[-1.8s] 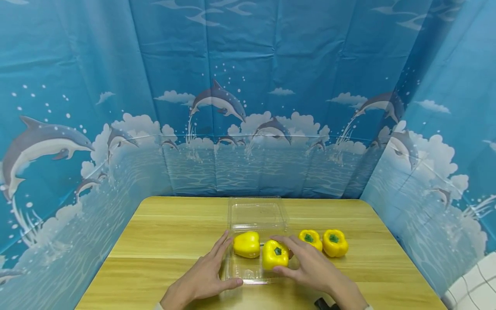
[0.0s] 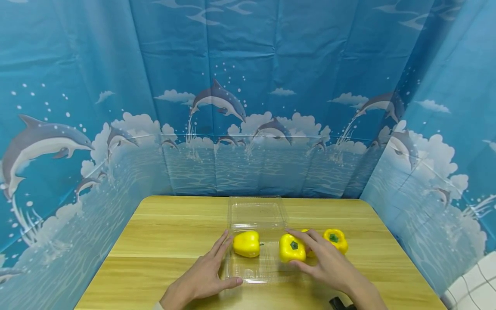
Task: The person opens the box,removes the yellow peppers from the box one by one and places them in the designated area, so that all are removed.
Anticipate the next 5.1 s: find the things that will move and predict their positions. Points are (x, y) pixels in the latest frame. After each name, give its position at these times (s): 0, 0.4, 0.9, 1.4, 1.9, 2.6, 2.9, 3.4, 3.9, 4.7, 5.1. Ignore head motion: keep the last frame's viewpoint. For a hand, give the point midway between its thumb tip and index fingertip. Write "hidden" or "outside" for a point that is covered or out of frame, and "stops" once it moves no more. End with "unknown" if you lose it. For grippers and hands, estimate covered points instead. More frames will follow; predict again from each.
yellow bell pepper: (292, 249) (296, 249) (301, 249) (308, 250) (312, 252) (316, 256) (316, 259) (318, 263) stops
right hand: (294, 245) (297, 245) (303, 245) (310, 246) (315, 248) (319, 252) (320, 255) (321, 260) (320, 263) stops

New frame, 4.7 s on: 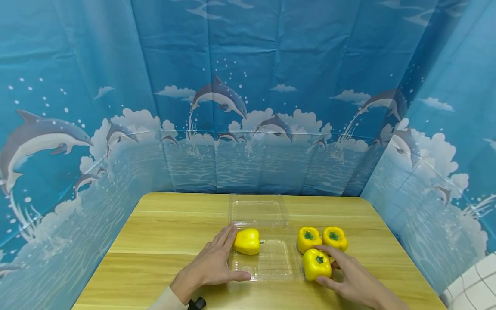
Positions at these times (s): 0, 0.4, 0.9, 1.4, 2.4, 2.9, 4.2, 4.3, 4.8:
right hand: (321, 262) (324, 262) (330, 252) (318, 250) (276, 238) (267, 236) (256, 241) stops

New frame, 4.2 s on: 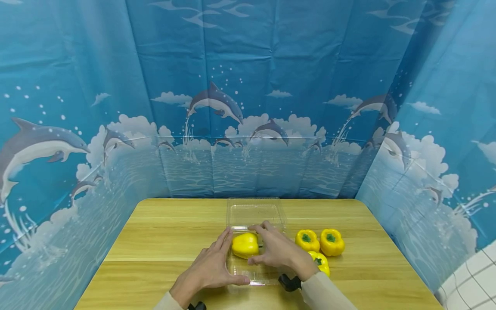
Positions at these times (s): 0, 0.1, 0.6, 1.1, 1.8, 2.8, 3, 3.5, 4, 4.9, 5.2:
yellow bell pepper: (246, 245) (246, 246) (245, 248) (245, 248) (247, 246) (251, 240) (252, 240) (258, 241) (270, 239) (293, 235) (299, 236)
right hand: (255, 245) (254, 245) (254, 248) (254, 248) (256, 246) (261, 239) (261, 240) (265, 240) (277, 238) (302, 236) (309, 236)

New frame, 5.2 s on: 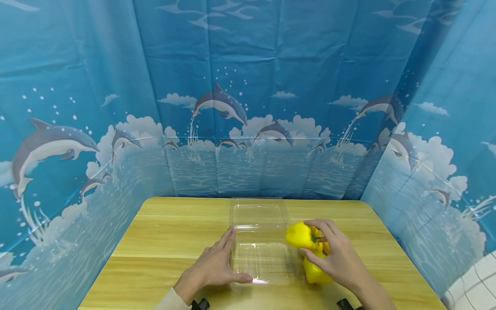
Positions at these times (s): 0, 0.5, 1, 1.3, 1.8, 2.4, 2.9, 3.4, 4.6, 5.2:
yellow bell pepper: (301, 236) (313, 235) (322, 235) (329, 236) (340, 239) (346, 244) (350, 249) (350, 253) (347, 262) (346, 264)
right hand: (311, 237) (321, 235) (329, 235) (336, 236) (347, 239) (353, 243) (356, 247) (355, 252) (351, 262) (349, 265)

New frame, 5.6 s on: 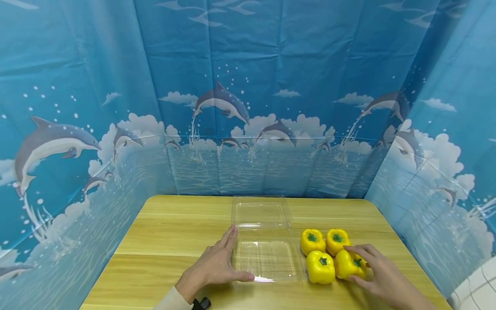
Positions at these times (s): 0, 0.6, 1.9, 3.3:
right hand: (353, 265) (351, 265) (351, 265) (328, 254)

